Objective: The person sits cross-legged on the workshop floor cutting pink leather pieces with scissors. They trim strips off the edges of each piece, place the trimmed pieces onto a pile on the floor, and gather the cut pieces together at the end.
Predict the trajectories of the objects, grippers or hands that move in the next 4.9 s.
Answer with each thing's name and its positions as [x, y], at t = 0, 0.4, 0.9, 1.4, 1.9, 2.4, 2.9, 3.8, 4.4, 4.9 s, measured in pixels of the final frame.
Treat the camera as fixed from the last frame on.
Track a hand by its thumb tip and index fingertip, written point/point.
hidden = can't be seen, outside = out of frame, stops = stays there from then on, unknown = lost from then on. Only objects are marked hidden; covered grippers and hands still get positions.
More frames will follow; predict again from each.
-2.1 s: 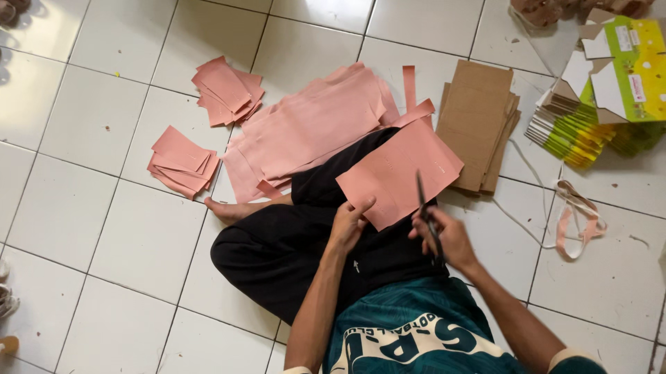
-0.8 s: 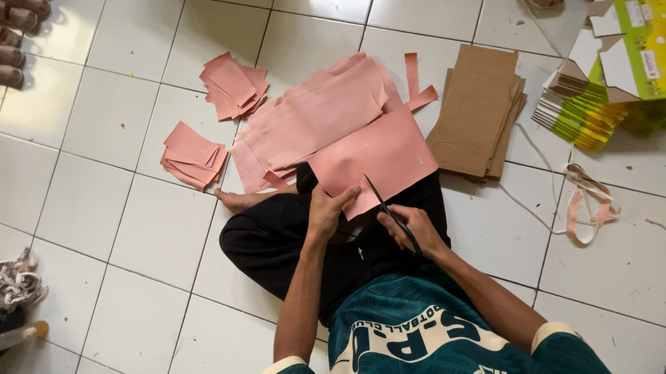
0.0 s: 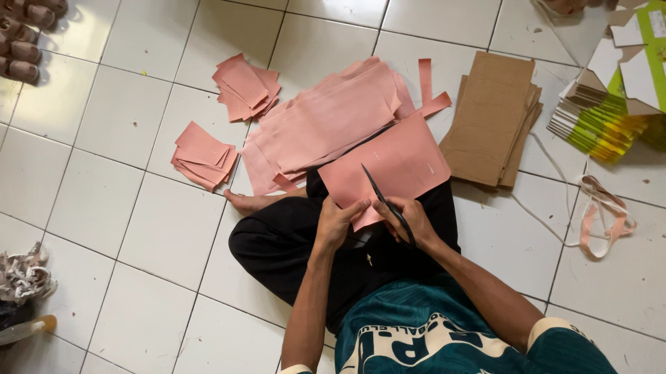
black scissors: [388, 206] [378, 183] [382, 210] [425, 212] [410, 243] [402, 225] [399, 222] [389, 208] [381, 200] [394, 183]
pink leather sheet: [383, 169] [404, 157] [398, 161] [403, 161] [385, 160] [385, 165] [386, 164] [384, 170] [384, 176] [406, 161]
small pink leather rectangle: hidden [342, 194] [204, 142] [219, 150] stops
left hand: [366, 200]/[363, 190] [343, 199]/[340, 190] [206, 147]/[195, 150] [392, 180]/[393, 180] [360, 187]/[353, 173] [362, 190]/[356, 177] [364, 192]/[358, 179] [354, 184]/[350, 176] [357, 191]/[353, 180] [263, 177]/[248, 177]
right hand: [376, 203]/[381, 220] [367, 183]/[371, 194] [377, 211]/[374, 221] [417, 216]/[411, 224] [403, 245]/[400, 250] [391, 226]/[388, 226] [388, 225]/[393, 235] [376, 210]/[386, 226] [369, 203]/[370, 208] [387, 185]/[384, 194]

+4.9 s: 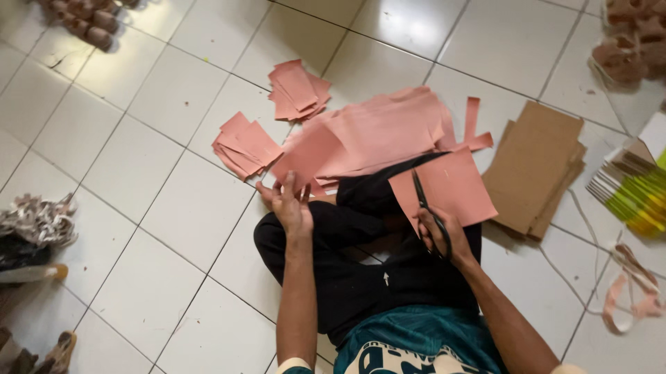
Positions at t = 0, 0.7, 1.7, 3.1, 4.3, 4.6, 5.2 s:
black scissors: [428, 211] [427, 212] [444, 259] [436, 240] [430, 222] [432, 210] [446, 206]
pink leather sheet: [444, 191] [442, 189] [414, 165] [422, 189] [424, 198] [444, 191] [437, 188]
small pink leather rectangle: [307, 156] [291, 76] [311, 83] stops
small pink leather rectangle: hidden hidden hidden hidden hidden [397, 207] [249, 136]
left hand: [300, 179]/[285, 175] [292, 101]/[283, 104] [397, 180]/[396, 176] [410, 200]/[409, 200] [413, 205]/[412, 207] [399, 204]/[397, 199] [265, 142]/[241, 141]
right hand: [421, 211]/[415, 220] [422, 212]/[415, 219] [437, 263]/[432, 265] [427, 240]/[427, 254] [420, 223]/[418, 236] [429, 208]/[421, 220] [445, 208]/[433, 209]

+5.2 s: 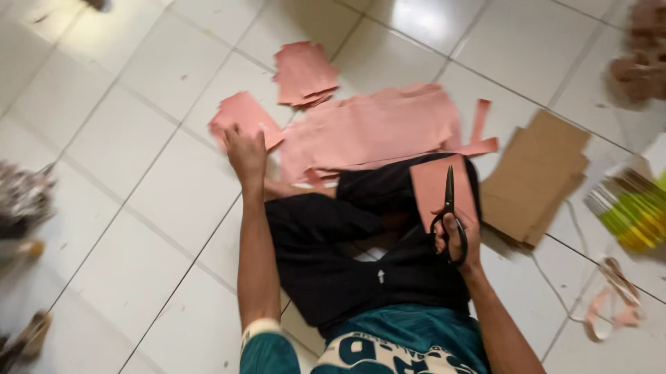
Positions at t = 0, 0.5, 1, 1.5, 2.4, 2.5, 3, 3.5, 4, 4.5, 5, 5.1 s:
black scissors: [450, 211] [481, 225] [401, 231] [401, 229] [409, 228] [408, 230] [409, 224] [415, 225] [426, 215] [424, 212] [421, 215] [419, 215]
pink leather sheet: [442, 191] [438, 192] [342, 163] [352, 174] [367, 190] [366, 192] [379, 203] [385, 218] [303, 154] [305, 61] [322, 69] [322, 69]
thin pink leather strip: hidden hidden hidden hidden hidden hidden hidden [402, 184] [383, 204] stops
left hand: [267, 127]/[242, 124] [438, 199]/[433, 188] [346, 176]/[340, 159] [355, 189]/[350, 175] [374, 194]/[372, 189] [371, 189]/[370, 184] [386, 198]/[383, 192] [394, 209]/[391, 201] [310, 165]/[301, 151] [300, 76]/[287, 79] [341, 137]/[328, 114] [341, 136]/[328, 114]
right hand: [449, 213]/[436, 212] [477, 218]/[461, 220] [391, 236]/[388, 229] [392, 237]/[390, 235] [395, 231]/[394, 237] [395, 233]/[395, 239] [399, 232]/[395, 228] [407, 231]/[402, 230] [420, 214]/[413, 220] [415, 213]/[410, 219] [411, 218]/[409, 224] [409, 218]/[408, 225]

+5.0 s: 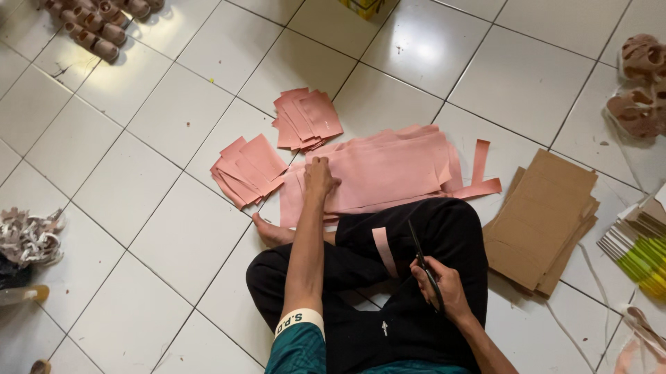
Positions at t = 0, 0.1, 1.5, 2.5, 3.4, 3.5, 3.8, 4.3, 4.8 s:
black scissors: [424, 264] [422, 265] [570, 84] [453, 238] [467, 311] [454, 330] [431, 333] [421, 323] [418, 317]
long pink leather sheet: [379, 169] [381, 169] [509, 133] [436, 271] [449, 270] [453, 276] [451, 290] [450, 296] [448, 296]
left hand: [341, 180]/[328, 158] [341, 179]/[328, 158] [396, 187]/[392, 177] [387, 256]/[378, 232] [408, 253]/[408, 244] [392, 248]/[389, 234] [389, 267]/[384, 250] [390, 272]/[384, 256] [392, 280]/[389, 268]
right hand: [413, 269]/[412, 273] [412, 269]/[411, 274] [541, 123]/[542, 94] [442, 246]/[461, 229] [450, 315]/[454, 306] [439, 336]/[439, 329] [425, 337]/[417, 338] [412, 326]/[405, 324] [408, 323]/[406, 325]

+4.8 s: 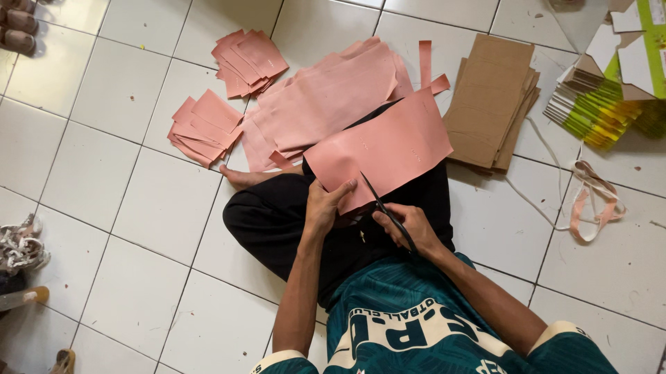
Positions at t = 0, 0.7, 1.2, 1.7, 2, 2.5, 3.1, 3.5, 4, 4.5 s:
black scissors: [385, 210] [377, 206] [368, 192] [360, 173] [372, 187] [416, 184] [399, 209] [389, 203] [386, 195] [382, 191]
long pink leather sheet: [380, 151] [381, 154] [381, 153] [398, 137] [396, 140] [399, 142] [376, 141] [378, 147] [377, 150] [375, 152]
small pink leather rectangle: hidden hidden hidden [317, 184] [216, 123] stops
left hand: [354, 181]/[351, 174] [346, 179]/[346, 173] [345, 181]/[344, 173] [315, 179]/[313, 170] [215, 125]/[212, 130] [371, 177]/[372, 175] [350, 162]/[345, 150] [354, 170]/[348, 156] [354, 169]/[348, 157] [349, 163]/[344, 155]
right hand: [376, 215]/[378, 222] [366, 206]/[377, 224] [356, 191]/[366, 209] [352, 176]/[354, 187] [369, 186]/[365, 197] [412, 187]/[404, 197] [393, 212]/[387, 218] [380, 204]/[381, 213] [375, 197]/[381, 213] [371, 191]/[379, 209]

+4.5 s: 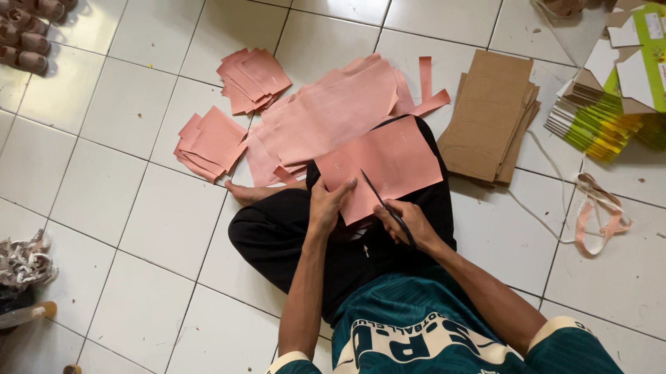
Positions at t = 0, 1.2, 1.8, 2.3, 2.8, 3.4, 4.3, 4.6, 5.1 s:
black scissors: [386, 207] [376, 199] [377, 184] [391, 171] [393, 170] [405, 203] [402, 195] stops
long pink leather sheet: [379, 168] [376, 168] [390, 159] [387, 161] [387, 159] [348, 133] [367, 139] [379, 152] [379, 160]
small pink leather rectangle: hidden hidden [346, 202] [276, 135] [263, 71] stops
left hand: [352, 179]/[348, 171] [353, 187]/[349, 178] [339, 192]/[338, 184] [267, 137]/[256, 129] [334, 161]/[338, 165] [345, 151]/[344, 146] [361, 154]/[360, 151] [373, 165]/[372, 163] [372, 162]/[371, 160]
right hand: [375, 208]/[384, 224] [367, 201]/[370, 213] [371, 187]/[369, 196] [386, 176]/[382, 181] [390, 172]/[383, 179] [398, 206]/[394, 209] [392, 202]/[397, 209] [395, 199]/[394, 207] [391, 195]/[391, 209]

